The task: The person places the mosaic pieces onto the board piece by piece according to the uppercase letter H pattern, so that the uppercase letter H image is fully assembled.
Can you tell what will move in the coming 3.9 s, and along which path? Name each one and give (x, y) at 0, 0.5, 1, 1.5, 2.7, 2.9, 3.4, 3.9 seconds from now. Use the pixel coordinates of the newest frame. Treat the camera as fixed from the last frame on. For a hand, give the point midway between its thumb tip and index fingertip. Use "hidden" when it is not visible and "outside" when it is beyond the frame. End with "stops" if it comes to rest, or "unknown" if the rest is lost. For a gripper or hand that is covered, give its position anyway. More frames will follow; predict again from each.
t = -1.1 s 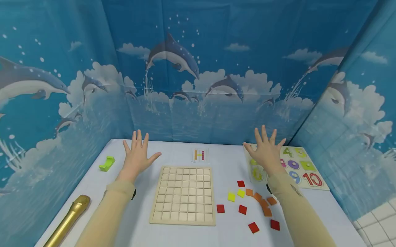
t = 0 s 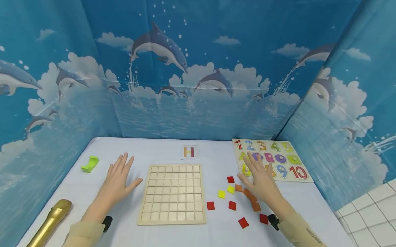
orange square tile: (260, 196) (260, 196) (260, 196) (259, 194) (211, 170) (189, 168) (167, 168) (162, 173)
left hand: (144, 168) (149, 183) (149, 185) (151, 192) (152, 195) stops
right hand: (247, 166) (259, 184) (264, 189) (265, 193) (217, 170) (195, 167) (173, 168) (169, 172)

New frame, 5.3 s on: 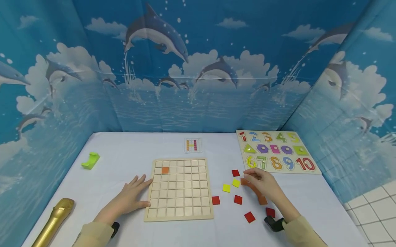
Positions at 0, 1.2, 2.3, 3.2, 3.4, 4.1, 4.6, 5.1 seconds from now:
orange square tile: (259, 193) (259, 193) (259, 192) (210, 174) (189, 172) (165, 176) stops
right hand: (249, 175) (263, 187) (265, 192) (216, 173) (196, 172) (172, 175) (171, 176) (174, 175)

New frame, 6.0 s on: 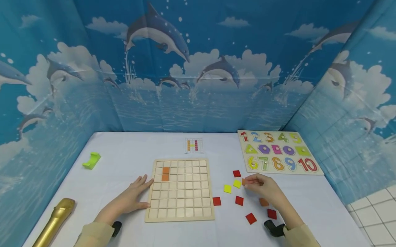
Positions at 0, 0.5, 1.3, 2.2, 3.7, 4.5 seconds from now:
orange square tile: (264, 202) (264, 202) (264, 202) (265, 204) (177, 182) (165, 185)
right hand: (251, 183) (270, 189) (268, 197) (269, 203) (183, 180) (172, 183)

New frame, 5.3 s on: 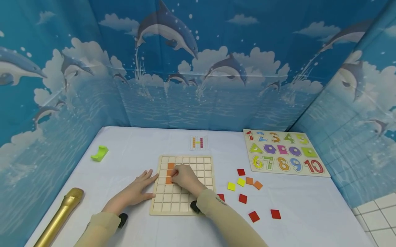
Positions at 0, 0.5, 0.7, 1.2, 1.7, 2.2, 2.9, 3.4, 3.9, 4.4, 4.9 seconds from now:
orange square tile: (258, 185) (258, 185) (258, 185) (258, 185) (258, 185) (258, 185) (258, 185) (257, 181) (212, 173) (175, 183) (169, 189)
right hand: (177, 179) (204, 175) (229, 173) (263, 179) (265, 182) (266, 185) (266, 187) (264, 182) (219, 174) (183, 183) (176, 189)

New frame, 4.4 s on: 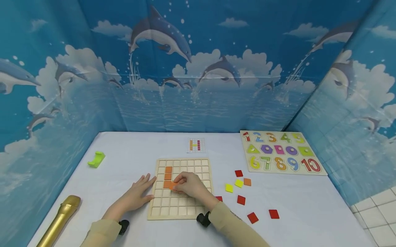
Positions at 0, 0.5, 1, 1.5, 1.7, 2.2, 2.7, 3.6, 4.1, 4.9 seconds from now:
orange square tile: (172, 186) (166, 192) stops
orange square tile: (247, 182) (247, 182) (247, 182) (247, 182) (247, 182) (247, 182) (247, 182) (248, 183) (249, 181) (224, 171)
right hand: (180, 186) (173, 192) (175, 191) (202, 184) (224, 180) (251, 174) (253, 176) (253, 183) (254, 183) (230, 171)

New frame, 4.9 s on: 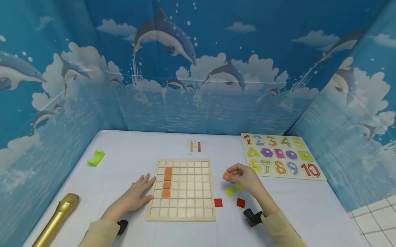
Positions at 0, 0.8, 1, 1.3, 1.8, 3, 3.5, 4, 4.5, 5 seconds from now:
orange square tile: (226, 176) (171, 198) (166, 202) stops
right hand: (232, 175) (176, 197) (173, 201) (172, 204) (174, 204) (229, 179) (245, 179) (244, 181) (243, 186) (243, 189)

